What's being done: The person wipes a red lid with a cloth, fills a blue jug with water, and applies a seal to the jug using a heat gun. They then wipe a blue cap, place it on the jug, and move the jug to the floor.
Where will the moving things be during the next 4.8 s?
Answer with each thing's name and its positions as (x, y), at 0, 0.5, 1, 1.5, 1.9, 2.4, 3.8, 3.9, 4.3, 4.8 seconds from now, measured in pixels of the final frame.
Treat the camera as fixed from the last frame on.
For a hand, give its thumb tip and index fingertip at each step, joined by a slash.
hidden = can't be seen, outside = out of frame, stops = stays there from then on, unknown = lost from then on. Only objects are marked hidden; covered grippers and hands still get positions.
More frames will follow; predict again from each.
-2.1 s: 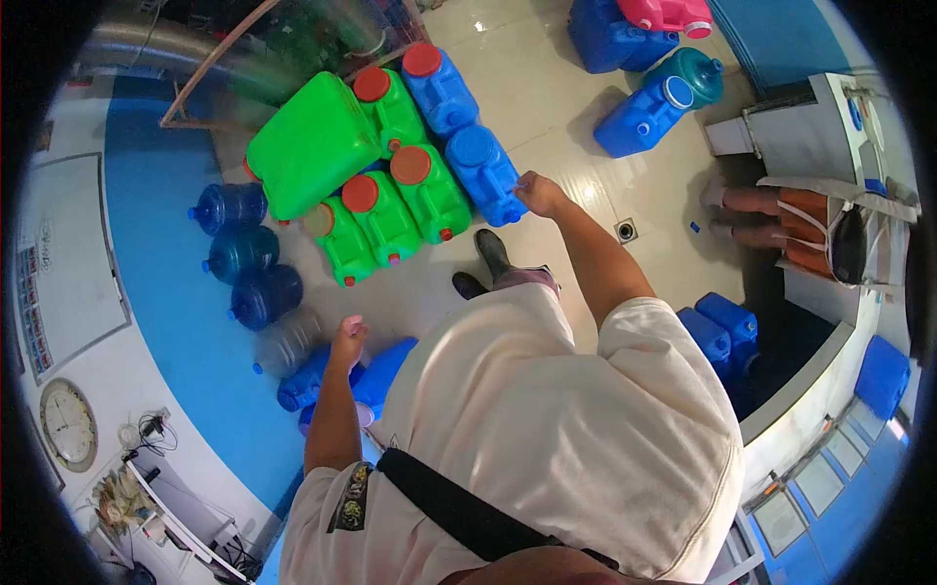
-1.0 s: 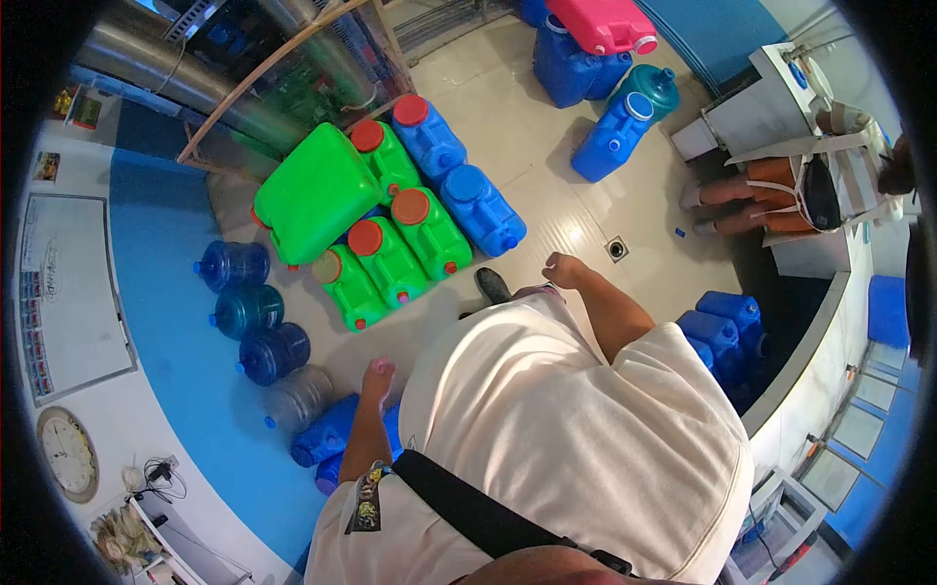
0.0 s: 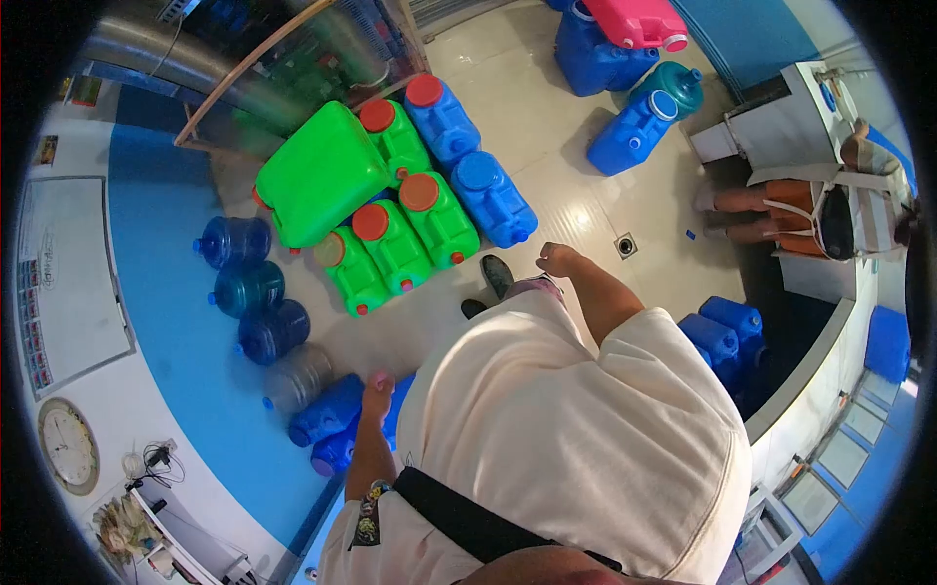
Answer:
blue plastic water jug: (495, 202) (495, 202) (488, 199) (491, 201) (503, 211) (524, 202) (652, 528) (720, 540) (820, 493) (819, 509)
large round blue lid: (477, 173) (477, 173) (475, 171) (479, 174) (487, 180) (519, 137) outside outside (844, 513) (838, 522)
small blue screw cap: (521, 235) (520, 235) (518, 234) hidden hidden hidden hidden hidden (810, 486) (848, 481)
left hand: (392, 378)/(387, 372) (398, 391)/(391, 388) (401, 384)/(393, 380) (404, 381)/(399, 379) (398, 377)/(392, 374) (393, 351)/(384, 340) (725, 489)/(727, 488) (774, 490)/(777, 488) (815, 503)/(830, 517) (832, 500)/(847, 505)
right hand: (535, 263)/(542, 256) (505, 246)/(513, 237) (494, 209)/(507, 194) (487, 211)/(505, 195) (497, 216)/(515, 200) (549, 182)/(562, 167) (626, 573)/(604, 584) (707, 579)/(684, 584) (836, 514)/(831, 509) (728, 574)/(729, 572)

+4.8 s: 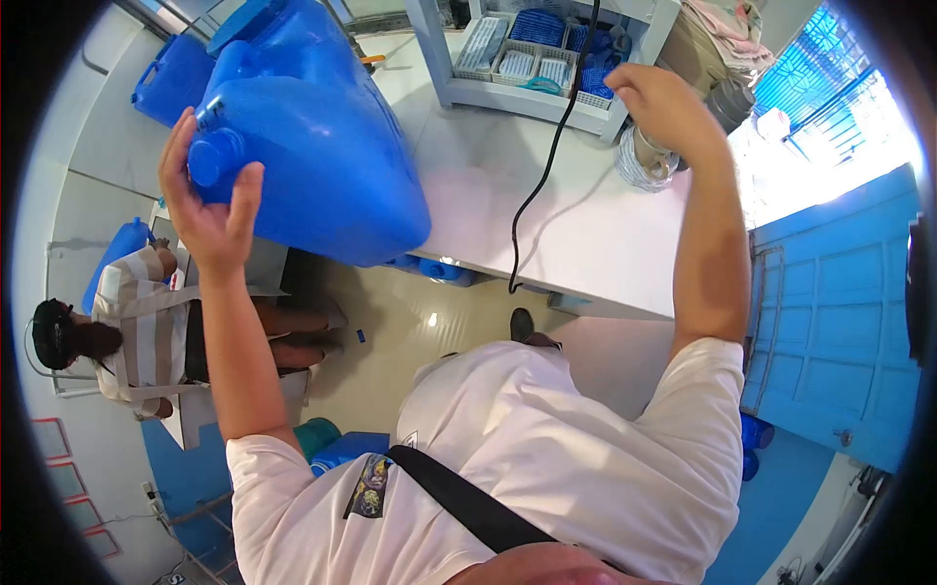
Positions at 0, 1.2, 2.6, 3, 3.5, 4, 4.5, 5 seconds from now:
blue plastic water jug: (310, 146) (302, 95) stops
large round blue lid: (246, 20) hidden outside stops
small blue screw cap: (214, 158) (257, 71) hidden (434, 106) (431, 96) (402, 84) (378, 66) (381, 44)
blue printed shrink seal: hidden hidden (461, 135) (452, 128) (439, 95) (402, 85) (378, 66) (381, 44)
red and black heat gun: hidden outside outside outside outside outside outside (782, 150)
left hand: (256, 158)/(194, 119) (251, 90)/(266, 46) (455, 132)/(463, 144) (447, 122)/(452, 118) (426, 106)/(413, 95) (400, 93)/(398, 76) (343, 70)/(353, 54) (340, 51)/(365, 45)
right hand: (625, 89)/(615, 80) (585, 54)/(589, 53) (481, 120)/(485, 105) (462, 132)/(474, 125) (435, 115)/(454, 100) outside outside (725, 290)/(701, 138)

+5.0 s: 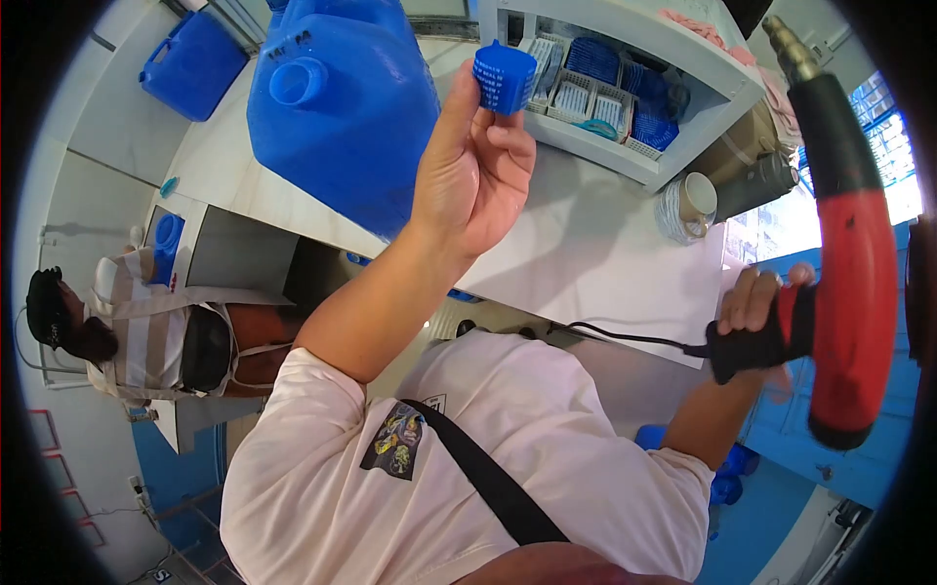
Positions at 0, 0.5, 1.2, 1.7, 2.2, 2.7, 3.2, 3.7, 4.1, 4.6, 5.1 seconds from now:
blue plastic water jug: (344, 117) (344, 117) (344, 117) (344, 117) (344, 117) (344, 117) (344, 117) (382, 130) (384, 138) (388, 138) (391, 128)
small blue screw cap: (502, 79) (558, 84) (550, 92) (532, 139) (547, 133) (300, 86) (331, 80) (329, 75) (333, 75) (336, 66) (334, 66)
blue printed shrink seal: (502, 79) (558, 84) (549, 100) (539, 137) (542, 136) (307, 83) (338, 79) (337, 75) (339, 75) (347, 69) (339, 65)
red and black heat gun: (846, 278) (719, 306) (710, 281) (718, 285) (718, 288) (759, 55) outside outside stops
left hand: (447, 73)/(480, 74) (510, 69)/(539, 75) (498, 85)/(524, 85) (554, 152)/(529, 109) (523, 138)/(535, 103) (322, 93)/(310, 46) (348, 102)/(336, 45) (322, 106)/(323, 45) (338, 93)/(314, 62) (346, 81)/(335, 30) (347, 81)/(323, 33)
right hand: (784, 389)/(791, 258) (670, 360)/(679, 347) (666, 339)/(668, 320) (689, 346)/(683, 339) (673, 352)/(679, 308) (725, 81)/(714, 74) outside (378, 119)/(384, 16) (376, 134)/(384, 16) (377, 134)/(383, 15) (372, 139)/(377, 20)

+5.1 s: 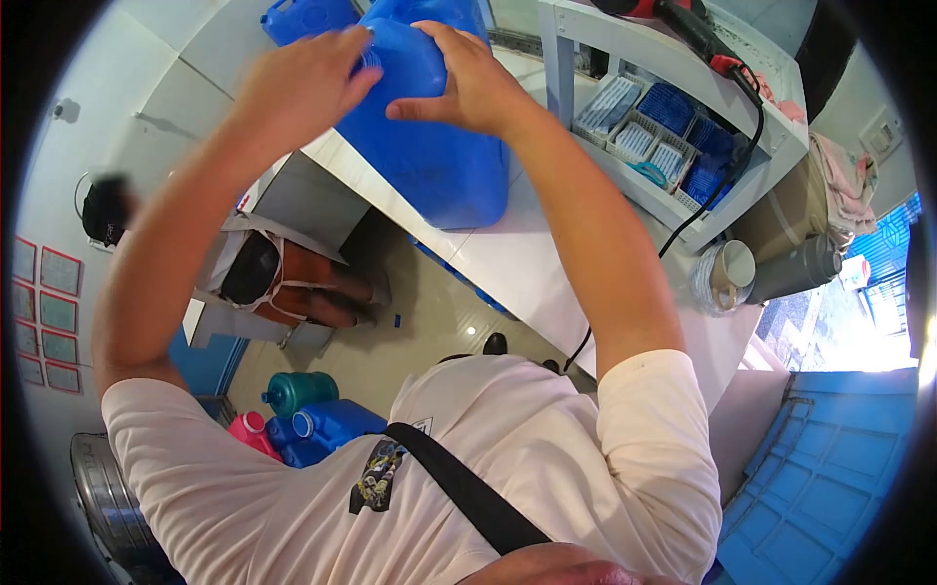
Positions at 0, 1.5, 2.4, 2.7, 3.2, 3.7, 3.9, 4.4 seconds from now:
blue plastic water jug: (432, 120) (376, 92) (388, 127) (393, 120) (374, 48) (384, 90) (392, 90) (383, 65)
large round blue lid: hidden (357, 31) (532, 172) (556, 191) (594, 229) (508, 153) (496, 132) (516, 94)
small blue screw cap: (366, 61) hidden (429, 169) (463, 184) (430, 75) hidden hidden hidden
blue printed shrink seal: (370, 61) hidden (424, 159) (454, 175) (425, 71) hidden hidden hidden
left hand: (373, 74)/(362, 35) (329, 1)/(338, 14) (495, 180)/(489, 158) (507, 179)/(508, 163) (456, 112)/(460, 102) outside (306, 5)/(335, 10) (382, 98)/(308, 84)
right hand: (391, 123)/(420, 27) (396, 139)/(437, 102) (529, 157)/(556, 142) (520, 192)/(577, 169) (566, 233)/(624, 205) (485, 148)/(503, 138) (466, 125)/(492, 117) (494, 73)/(506, 82)

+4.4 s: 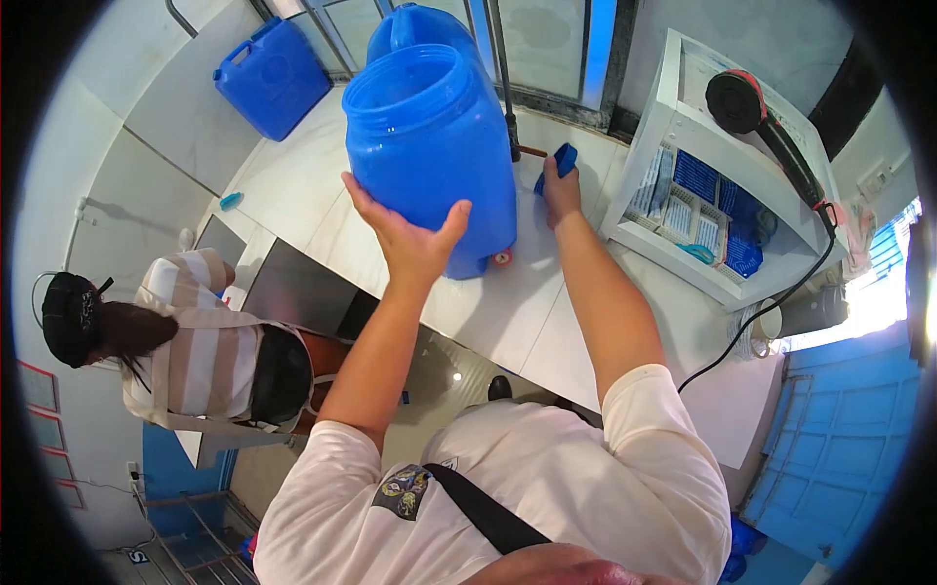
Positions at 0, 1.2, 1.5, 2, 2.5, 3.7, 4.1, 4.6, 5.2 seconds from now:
large round blue lid: (556, 168) (608, 304) stops
red and black heat gun: (758, 120) (758, 120) (758, 120) (758, 120) (758, 120) (758, 120) (758, 120) (758, 120) (794, 157)
clear printed shrink seal: hidden hidden hidden (625, 265) (636, 293) (590, 279) (593, 280) (579, 271) (489, 250)
orange water valve lever: (533, 152) (530, 130) stops
left hand: (469, 207)/(347, 177) (497, 222)/(514, 232) (553, 244)/(563, 261) (632, 259)/(628, 261) (631, 281)/(635, 278) (587, 258)/(599, 277) (586, 274)/(591, 274) (567, 266)/(566, 254) (485, 250)/(477, 254)
right hand: (547, 152)/(551, 157) (677, 217)/(689, 206) (682, 213)/(690, 211) (641, 276)/(650, 264) (637, 311)/(629, 303) (597, 276)/(601, 274) (611, 272)/(614, 273) (597, 279)/(591, 277) (754, 124)/(787, 124)

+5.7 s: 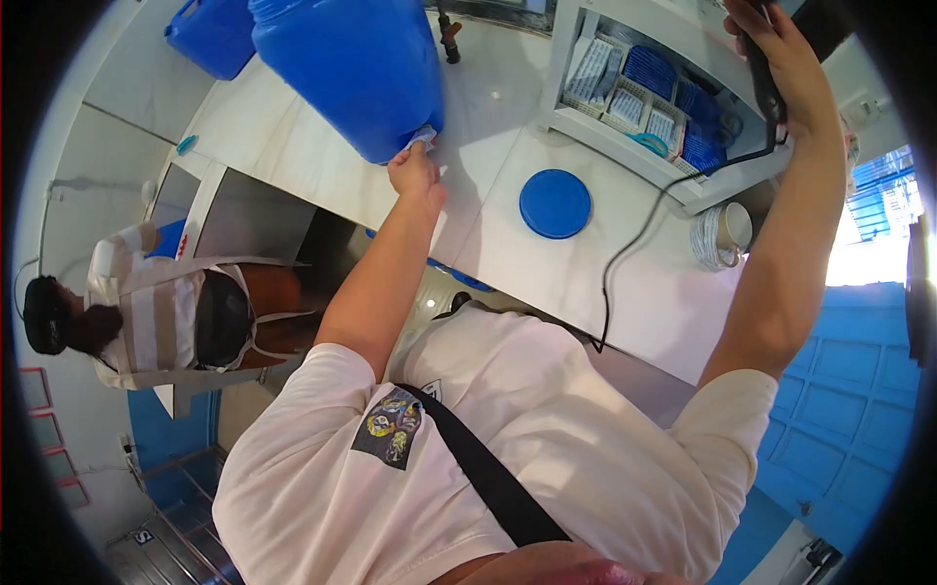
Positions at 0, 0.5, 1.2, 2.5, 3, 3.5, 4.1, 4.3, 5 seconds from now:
blue plastic water jug: (356, 61) (356, 61) (356, 61) (356, 61) (340, 56) (324, 61) (330, 41) (334, 40) (359, 44)
red and black heat gun: (761, 51) (631, 145) (586, 147) (611, 117) outside (709, 14) stops
clear printed shrink seal: (422, 140) (414, 138) (416, 137) (422, 130) (410, 150) (394, 146) (411, 143) (417, 141) (441, 149)
orange water valve lever: (452, 29) (452, 29) (452, 29) (452, 29) (452, 29) (452, 29) (444, 28) (432, 17) (474, 33)
left hand: (419, 140)/(412, 146) (412, 140)/(408, 145) (429, 153)/(396, 138) (395, 144)/(384, 137) (236, 7)/outside (230, 16)/(262, 1) (232, 22)/(265, 8) (235, 36)/(266, 19) (537, 241)/(511, 172)
right hand: (755, 17)/(750, 25) (621, 209)/(620, 182) (581, 202)/(575, 175) (606, 163)/(583, 129) outside/(722, 2) outside (439, 34)/(452, 19) (431, 12)/outside (755, 61)/(779, 78)

